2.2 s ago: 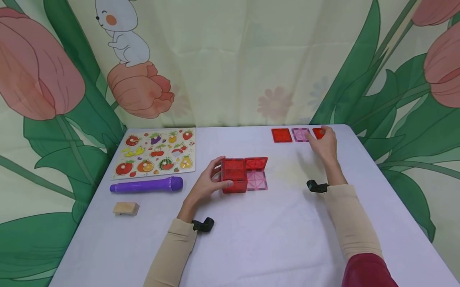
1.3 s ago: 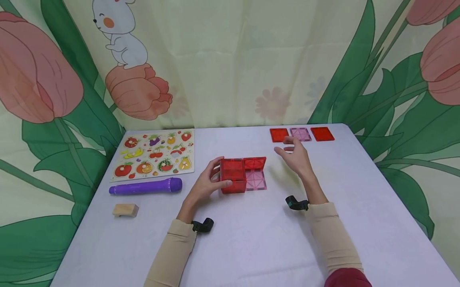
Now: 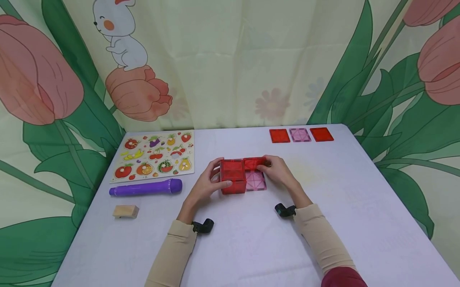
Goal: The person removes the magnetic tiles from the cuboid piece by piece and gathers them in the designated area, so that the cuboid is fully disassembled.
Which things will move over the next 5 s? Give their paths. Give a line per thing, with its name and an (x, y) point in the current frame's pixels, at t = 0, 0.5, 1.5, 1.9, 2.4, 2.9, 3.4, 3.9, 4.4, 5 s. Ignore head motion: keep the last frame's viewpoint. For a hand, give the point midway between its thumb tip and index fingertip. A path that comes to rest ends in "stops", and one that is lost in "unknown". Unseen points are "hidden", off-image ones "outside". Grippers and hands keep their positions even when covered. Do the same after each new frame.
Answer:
red square magnetic tile: (254, 163) (254, 162) (267, 153) (275, 151) (281, 152) (286, 152) stops
right hand: (260, 165) (261, 163) (273, 156) (282, 154) (291, 152) (297, 153) (295, 155) (294, 155) (292, 150) (279, 153)

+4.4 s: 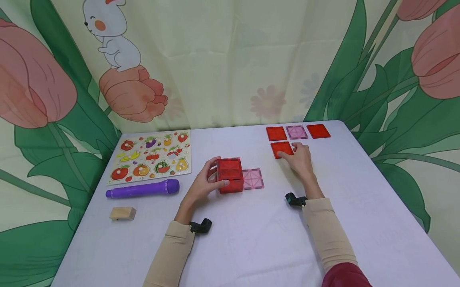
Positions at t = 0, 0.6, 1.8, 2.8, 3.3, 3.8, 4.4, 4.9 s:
pink square magnetic tile: (252, 179) (252, 179) (252, 179) (254, 180) (257, 177) (262, 164) (279, 147) (300, 141)
right hand: (289, 148) (276, 151) (252, 175) (255, 177) (263, 173) (270, 163) (289, 147) (311, 141)

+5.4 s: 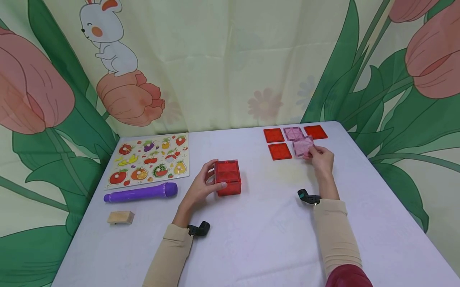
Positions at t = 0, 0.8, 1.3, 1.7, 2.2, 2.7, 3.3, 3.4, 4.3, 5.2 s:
right hand: (316, 145) (312, 152) (310, 152) (309, 152) (310, 152) (307, 144) (282, 141) (277, 142) (240, 162) (236, 165)

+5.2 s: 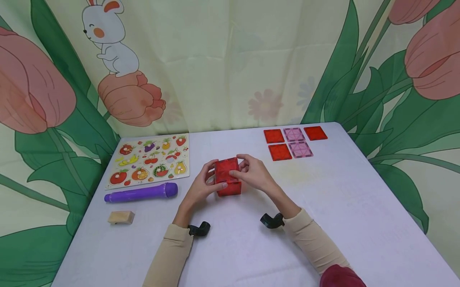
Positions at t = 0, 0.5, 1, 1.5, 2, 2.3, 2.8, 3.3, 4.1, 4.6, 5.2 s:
red square magnetic tile: (227, 171) (227, 170) (231, 162) (244, 153) (270, 139) (289, 135) (310, 139) (326, 142) (326, 149) stops
right hand: (236, 165) (235, 165) (241, 162) (255, 154) (282, 141) (301, 136) (324, 139) (338, 141) (340, 149) (334, 153) (334, 151)

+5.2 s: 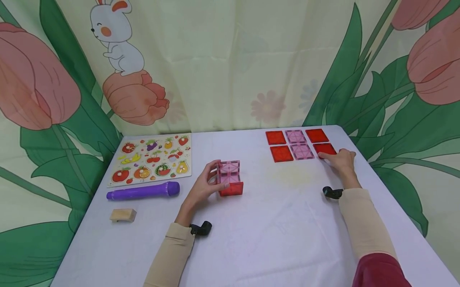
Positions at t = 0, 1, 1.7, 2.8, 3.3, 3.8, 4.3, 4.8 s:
red square magnetic tile: (231, 189) (231, 189) (231, 189) (231, 189) (231, 189) (231, 190) (232, 193) (246, 185)
right hand: (336, 153) (308, 143) (280, 150) (239, 180) (239, 189) (240, 194) (240, 196) (254, 190)

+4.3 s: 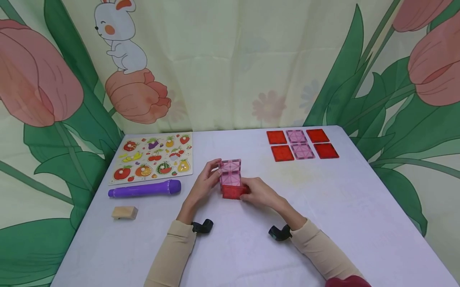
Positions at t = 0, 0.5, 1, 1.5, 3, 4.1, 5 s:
red square magnetic tile: (234, 192) (247, 184) (263, 175) (278, 171) (289, 172) stops
right hand: (241, 195) (255, 188) (272, 176) (287, 168) (299, 173) (288, 160) (246, 161)

